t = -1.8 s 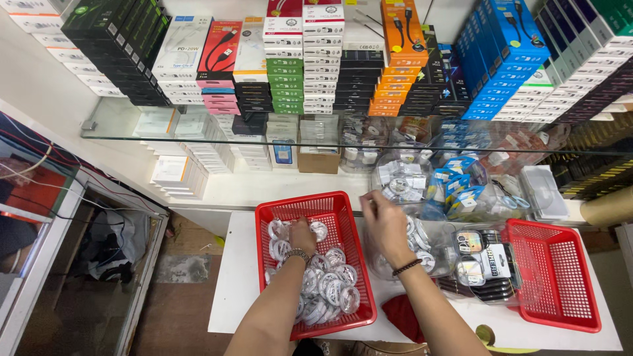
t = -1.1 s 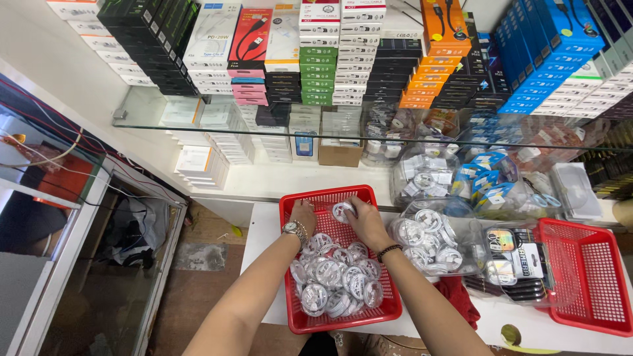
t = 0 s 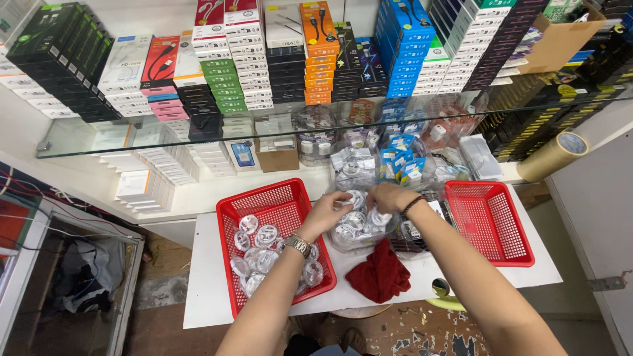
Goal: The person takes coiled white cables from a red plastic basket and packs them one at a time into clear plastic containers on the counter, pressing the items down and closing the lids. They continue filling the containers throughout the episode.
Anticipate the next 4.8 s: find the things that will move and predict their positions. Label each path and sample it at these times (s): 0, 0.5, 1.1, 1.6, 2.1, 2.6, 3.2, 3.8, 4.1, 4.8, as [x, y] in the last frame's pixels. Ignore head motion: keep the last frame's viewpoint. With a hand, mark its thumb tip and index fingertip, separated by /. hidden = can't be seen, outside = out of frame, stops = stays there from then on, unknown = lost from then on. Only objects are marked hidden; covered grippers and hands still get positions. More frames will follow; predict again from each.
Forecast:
coiled white cable: hidden [293, 240] [300, 239] [296, 214] [289, 211] [292, 223] [346, 210] hidden hidden hidden
coiled white cable: hidden hidden hidden hidden [260, 253] [268, 220] [327, 207] stops
left hand: [353, 206]/[351, 196] [304, 188]/[308, 184] [296, 252]/[295, 248] [293, 208]/[300, 208] [266, 256]/[266, 238] [285, 211]/[287, 208] [321, 212]/[316, 198] [323, 216]/[320, 203] [319, 210]/[320, 201] [310, 253]/[298, 248]
right hand: [381, 210]/[369, 210] [365, 216]/[356, 208] [305, 245]/[305, 245] [300, 223]/[297, 208] [291, 209]/[291, 206] [293, 221]/[291, 216] [344, 209]/[342, 193] [341, 209]/[344, 200] [347, 221]/[348, 205] [311, 256]/[307, 247]

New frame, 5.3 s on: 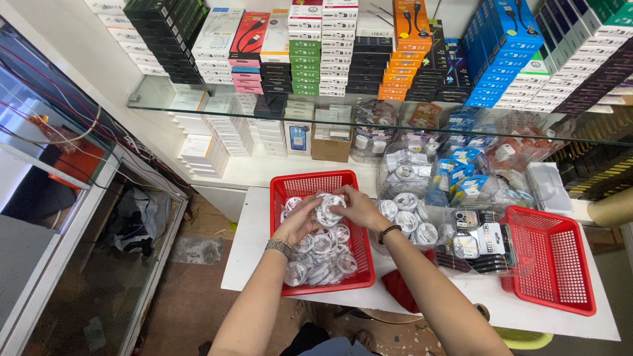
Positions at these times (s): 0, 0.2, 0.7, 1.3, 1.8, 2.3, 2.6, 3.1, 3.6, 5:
coiled white cable: [333, 205] [352, 183] [364, 197] [363, 201] [410, 179] [378, 194] [350, 201] hidden hidden hidden
coiled white cable: [325, 215] [327, 195] [340, 197] [340, 195] [349, 194] [325, 209] [320, 212] [346, 194] [354, 198] hidden
left hand: [322, 197]/[325, 194] [325, 197]/[322, 181] [352, 197]/[350, 187] [352, 195]/[339, 178] [349, 188]/[351, 182] [322, 205]/[323, 196] [318, 210]/[317, 201] [341, 196]/[339, 187] [287, 214]/[284, 207] [374, 211]/[372, 204]
right hand: [331, 211]/[338, 195] [353, 180]/[356, 177] [372, 196]/[369, 187] [383, 207]/[384, 200] [417, 179]/[421, 170] [360, 223]/[358, 209] [350, 208]/[345, 198] [356, 184]/[348, 192] [353, 203]/[355, 186] [407, 190]/[404, 181]

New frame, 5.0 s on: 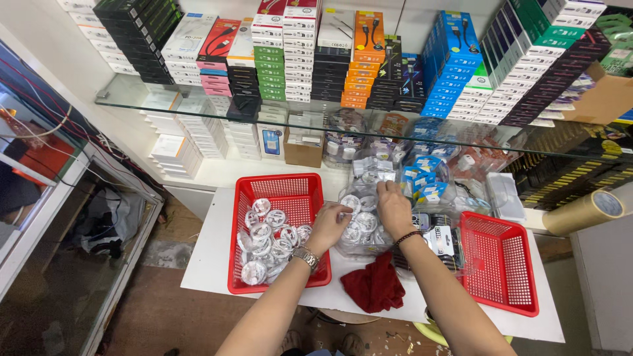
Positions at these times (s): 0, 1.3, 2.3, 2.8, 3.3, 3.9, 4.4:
coiled white cable: hidden [277, 231] [328, 202] [334, 204] [341, 210] hidden hidden
coiled white cable: hidden hidden [351, 191] [361, 192] [350, 205] [348, 212] hidden
left hand: [350, 216]/[349, 210] [275, 236]/[274, 225] [324, 206]/[320, 192] [336, 196]/[338, 191] [344, 194]/[348, 188] [358, 233]/[348, 241] [260, 225]/[258, 220]
right hand: [383, 197]/[381, 189] [295, 231]/[283, 215] [361, 191]/[356, 187] [370, 193]/[362, 187] [354, 203]/[346, 193] [352, 220]/[346, 212] [301, 217]/[301, 212]

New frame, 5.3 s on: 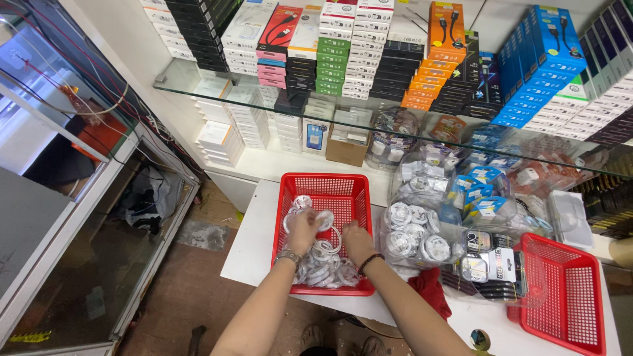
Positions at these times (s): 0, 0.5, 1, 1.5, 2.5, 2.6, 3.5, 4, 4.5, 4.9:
coiled white cable: [323, 221] [350, 198] [385, 185] [364, 196] hidden hidden hidden hidden hidden hidden
coiled white cable: hidden [369, 201] [395, 192] [377, 207] hidden hidden hidden hidden hidden hidden
coiled white cable: hidden hidden hidden hidden [307, 240] [311, 238] [365, 205] [390, 200] hidden hidden
left hand: [322, 219]/[322, 213] [340, 199]/[348, 193] [379, 197]/[366, 169] [360, 206]/[363, 201] [302, 240]/[294, 233] [300, 237]/[297, 230] [366, 206]/[368, 201] [396, 241]/[391, 234] [393, 244]/[387, 243] [395, 245]/[387, 247]
right hand: [345, 234]/[345, 227] [376, 202]/[372, 198] [398, 191]/[398, 181] [378, 210]/[377, 194] [316, 258]/[308, 245] [312, 267]/[306, 255] [371, 208]/[370, 195] [393, 205]/[400, 191] [385, 208]/[385, 201] [403, 212]/[407, 210]

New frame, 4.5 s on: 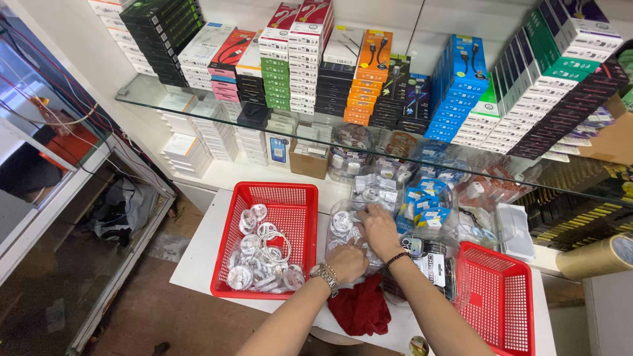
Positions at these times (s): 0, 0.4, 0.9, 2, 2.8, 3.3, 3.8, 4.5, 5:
coiled white cable: hidden hidden hidden [297, 240] [297, 223] [303, 209] [293, 201] [320, 216] [322, 216]
coiled white cable: hidden hidden hidden [326, 233] [324, 254] [318, 243] [332, 216] [335, 226] [335, 211]
loose white cable: [276, 244] [276, 244] [282, 245] [318, 216] [311, 234] [280, 245] stops
left hand: [366, 259]/[361, 258] [368, 260]/[362, 262] [279, 214]/[279, 207] [292, 246]/[294, 239] [289, 218]/[296, 219] [297, 206]/[300, 203] [290, 202]/[289, 194] [331, 218]/[332, 211] [321, 203]/[330, 193]
right hand: [358, 223]/[360, 216] [376, 227]/[380, 225] [352, 208]/[355, 203] [324, 248]/[320, 232] [324, 253]/[331, 229] [318, 244]/[311, 214] [336, 220]/[333, 197] [339, 210]/[338, 206] [330, 232]/[326, 214]

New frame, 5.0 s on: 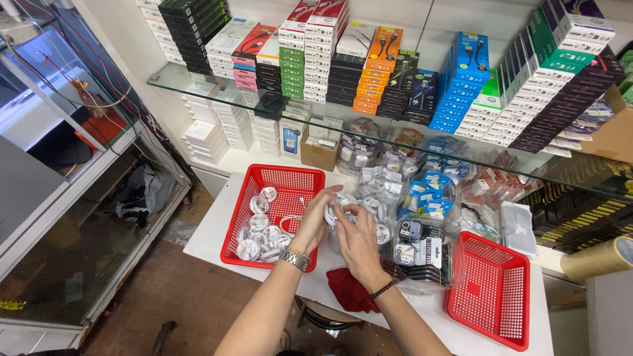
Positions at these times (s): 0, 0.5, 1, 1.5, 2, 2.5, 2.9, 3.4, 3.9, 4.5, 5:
coiled white cable: [332, 212] [337, 221] [326, 221] [312, 220] [342, 213] [351, 212] [340, 218] [349, 220] hidden hidden hidden
left hand: [333, 199]/[341, 190] [338, 216]/[347, 194] [321, 209]/[331, 205] [307, 221]/[307, 210] [338, 205]/[335, 200] [344, 221]/[342, 217] [320, 206]/[324, 200] [320, 209]/[325, 203] [298, 211]/[299, 208] [293, 225]/[290, 211] [332, 223]/[336, 213]
right hand: [340, 226]/[337, 209] [345, 214]/[344, 208] [345, 228]/[345, 224] [344, 214]/[346, 204] [353, 202]/[349, 194] [359, 213]/[357, 202] [347, 226]/[342, 217] [351, 223]/[355, 206] [350, 232]/[346, 223] [319, 228]/[319, 225] [344, 216]/[346, 209]

